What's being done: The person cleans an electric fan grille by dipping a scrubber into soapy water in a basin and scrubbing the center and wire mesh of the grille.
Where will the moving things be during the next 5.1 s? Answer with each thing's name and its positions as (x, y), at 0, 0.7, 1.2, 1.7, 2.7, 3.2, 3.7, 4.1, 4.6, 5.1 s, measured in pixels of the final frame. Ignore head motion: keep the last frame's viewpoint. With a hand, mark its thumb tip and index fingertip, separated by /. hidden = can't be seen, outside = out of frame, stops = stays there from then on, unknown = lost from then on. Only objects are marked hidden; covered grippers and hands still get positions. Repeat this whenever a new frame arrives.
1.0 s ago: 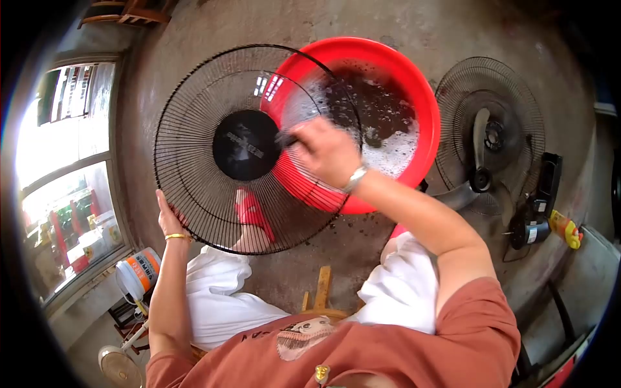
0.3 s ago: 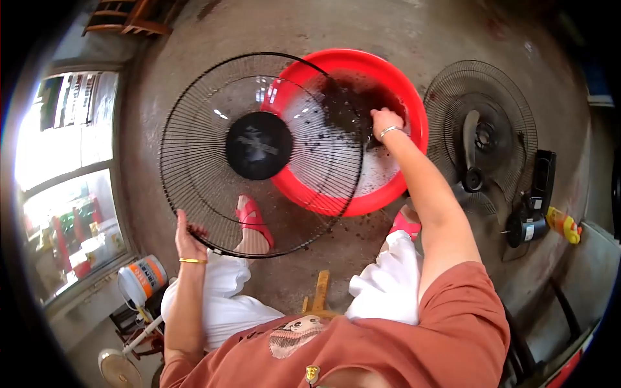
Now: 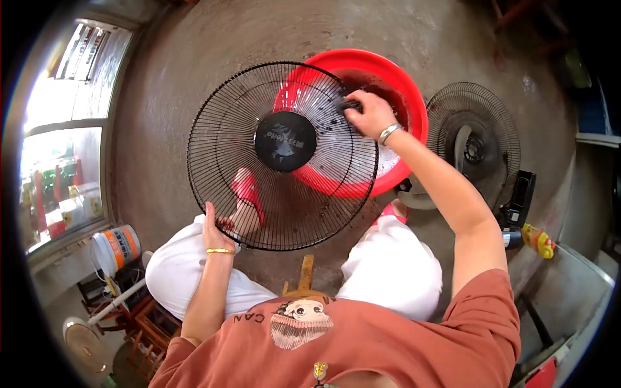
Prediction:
black wire fan grille with logo disc: (285, 145) (291, 144) (296, 143) (299, 142) (273, 118) (278, 115) (280, 115) (284, 115) (284, 117) (270, 111)
small black scrubber: (347, 106) (266, 163) (269, 160) (269, 154) (360, 94) (342, 101) (322, 107) (325, 110) (331, 112) (374, 111)
left hand: (206, 202)/(214, 210) (223, 212)/(233, 209) (223, 212)/(231, 214) (225, 217)/(233, 216) (188, 174)/(195, 185) (192, 170)/(198, 178) (191, 172)/(198, 178) (193, 169)/(199, 172) (193, 170)/(199, 176) (174, 167)/(181, 172)
right hand: (349, 111)/(348, 102) (283, 165)/(273, 158) (274, 167)/(272, 164) (262, 161)/(260, 156) (366, 101)/(367, 93) (345, 107)/(344, 103) (327, 109)/(329, 110) (329, 113)/(328, 111) (333, 116)/(332, 113) (374, 116)/(376, 106)

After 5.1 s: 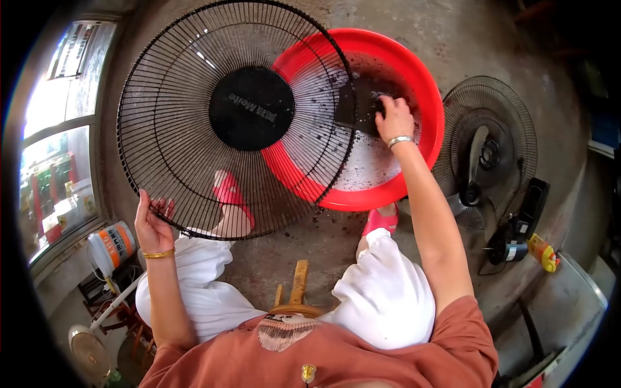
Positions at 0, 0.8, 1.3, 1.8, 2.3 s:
black wire fan grille with logo disc: (248, 111) (260, 115) (264, 119) (264, 121) (257, 127)
small black scrubber: (379, 106) (331, 108) (343, 115) (317, 136) (303, 154)
left hand: (140, 192)/(148, 197) (150, 191)/(159, 197) (153, 191)/(163, 198) (157, 191)/(164, 197) (163, 183)/(170, 178)
right hand: (379, 112)/(383, 99) (338, 114)/(332, 112) (343, 122)/(338, 114) (320, 143)/(317, 134) (311, 168)/(308, 155)

